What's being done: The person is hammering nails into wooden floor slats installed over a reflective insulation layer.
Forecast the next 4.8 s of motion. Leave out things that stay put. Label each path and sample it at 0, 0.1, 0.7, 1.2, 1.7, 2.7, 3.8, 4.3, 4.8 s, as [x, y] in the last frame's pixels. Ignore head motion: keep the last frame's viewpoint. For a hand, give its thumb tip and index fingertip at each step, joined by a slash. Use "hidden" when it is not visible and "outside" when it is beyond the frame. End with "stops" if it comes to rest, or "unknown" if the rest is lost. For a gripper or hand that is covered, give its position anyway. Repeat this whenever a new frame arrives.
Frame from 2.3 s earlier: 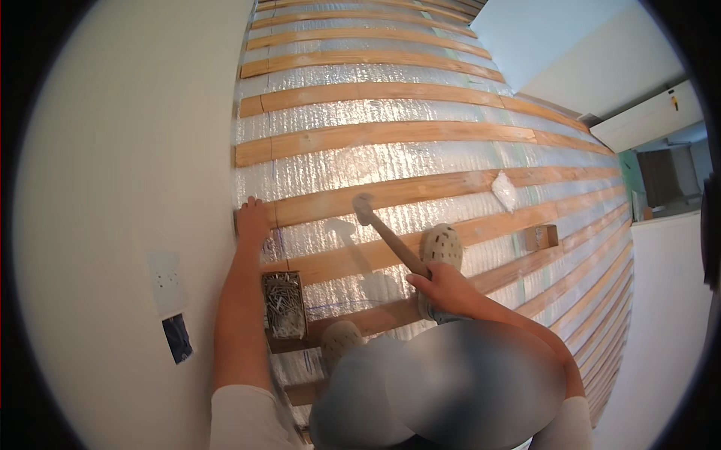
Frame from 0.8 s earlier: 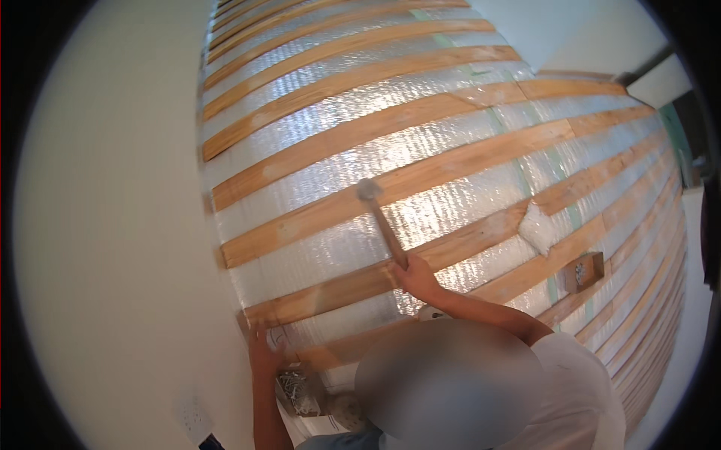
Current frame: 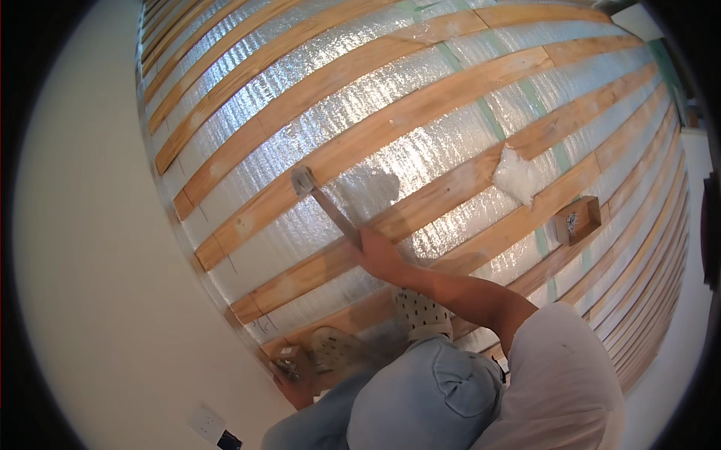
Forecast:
claw hammer with wooden handle: [328, 206] [332, 204] [347, 194] [355, 190] [355, 192] [279, 207] [287, 223] stops
open cardboard box full of nails: [292, 366] [285, 357] [244, 316] [231, 322] stops
left hand: [305, 370]/[270, 364] [301, 363]/[265, 352] [266, 307]/[238, 295] [254, 302]/[253, 301] [246, 226]/[248, 224] [244, 223]/[248, 215] [235, 244]/[231, 236] [229, 259]/[227, 257] [254, 290]/[250, 286]
right hand: [352, 244]/[360, 240] [353, 245]/[365, 240] [359, 236]/[371, 233] [367, 229]/[378, 228] [368, 234]/[378, 235] [310, 242]/[325, 239] [310, 244]/[335, 238] [311, 244]/[335, 238] [313, 251]/[335, 241]

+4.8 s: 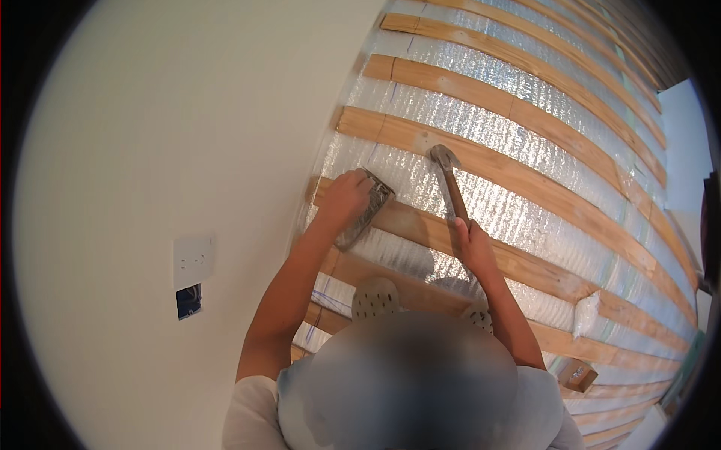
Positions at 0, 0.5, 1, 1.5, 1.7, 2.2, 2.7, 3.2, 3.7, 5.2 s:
claw hammer with wooden handle: [453, 187] [451, 190] [451, 191] [461, 169] [451, 161] [450, 168] [457, 170] [451, 169] [473, 140] [476, 203]
left hand: [366, 194]/[368, 188] [376, 176]/[371, 172] [427, 138]/[424, 136] [428, 144]/[428, 135] [423, 144]/[421, 137] [372, 143]/[377, 130] [372, 143]/[379, 123] [371, 145]/[378, 126] [370, 146]/[374, 127] [366, 135]/[374, 121]
right hand: [458, 222]/[466, 230] [457, 223]/[461, 230] [459, 225]/[459, 227] [463, 210]/[465, 227] [462, 206]/[467, 220] [462, 205]/[467, 219] [471, 203]/[477, 206] [468, 205]/[477, 212] [482, 186]/[483, 203] [474, 241]/[480, 253]

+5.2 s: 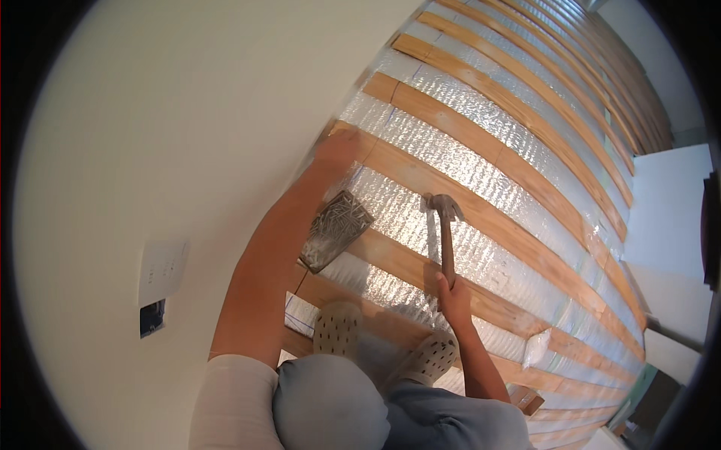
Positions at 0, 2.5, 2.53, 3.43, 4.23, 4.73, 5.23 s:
claw hammer with wooden handle: [446, 238] [449, 226] [446, 225] [452, 227] [452, 228] [450, 228] [459, 224]
open cardboard box full of nails: [336, 229] [392, 147] [389, 144] stops
left hand: [346, 151]/[356, 138] [374, 156]/[353, 110] [374, 156]/[351, 111] [358, 138]/[368, 133] [357, 173]/[358, 163] [359, 168]/[359, 162] [426, 116]/[421, 113]
right hand: [440, 274]/[443, 286] [452, 263]/[458, 262] [450, 263]/[456, 262] [455, 263]/[462, 264] [455, 263]/[463, 266] [455, 263]/[462, 265] [459, 259]/[465, 263]

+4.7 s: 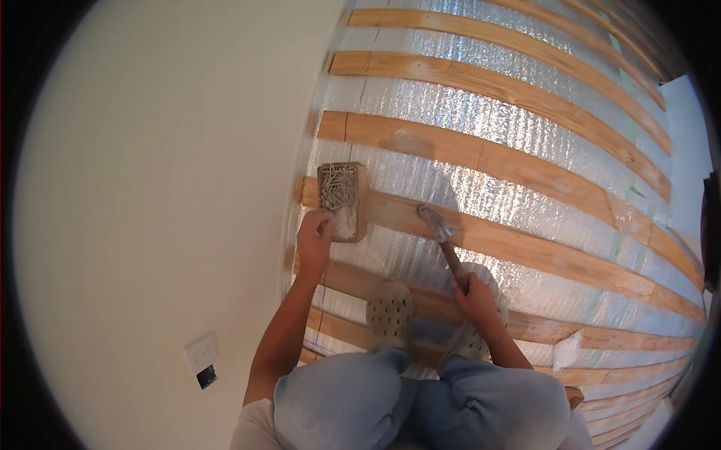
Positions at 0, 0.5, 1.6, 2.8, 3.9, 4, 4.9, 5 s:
claw hammer with wooden handle: [447, 247] [457, 242] [465, 223] [433, 162] [454, 194] [455, 194] [441, 166] [433, 161]
left hand: [334, 223]/[331, 218] [386, 142]/[381, 140] [401, 141]/[402, 136] [354, 139]/[353, 140] [374, 140]/[372, 134] [395, 134]/[392, 129] [401, 136]/[395, 129] [402, 136]/[396, 128]
right hand: [454, 285]/[466, 283] [459, 281]/[469, 281] [467, 269]/[473, 266] [446, 194]/[461, 201] [463, 227]/[474, 234] [464, 228]/[474, 233] [451, 208]/[462, 216] [445, 199]/[457, 209]

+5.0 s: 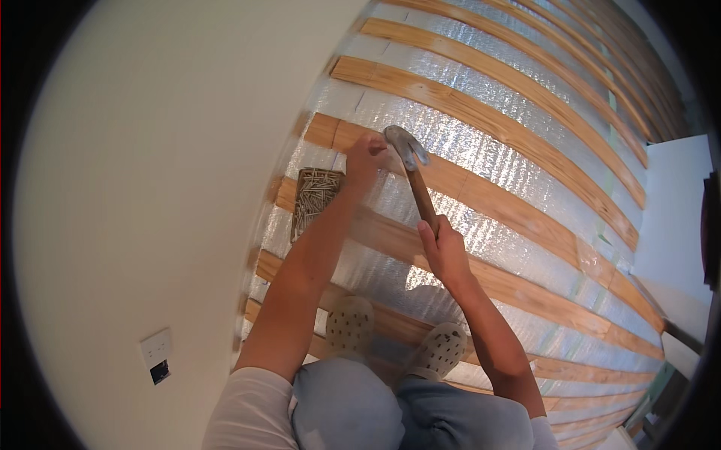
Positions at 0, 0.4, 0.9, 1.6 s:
claw hammer with wooden handle: [417, 183] [470, 162] [446, 134] [456, 172]
left hand: [388, 153]/[383, 144] [375, 148]/[375, 137] [340, 142]/[339, 135] [341, 144]/[341, 134]
right hand: [422, 223]/[432, 234] [440, 236]/[436, 227] [430, 210]/[430, 210] [436, 221]/[441, 216]

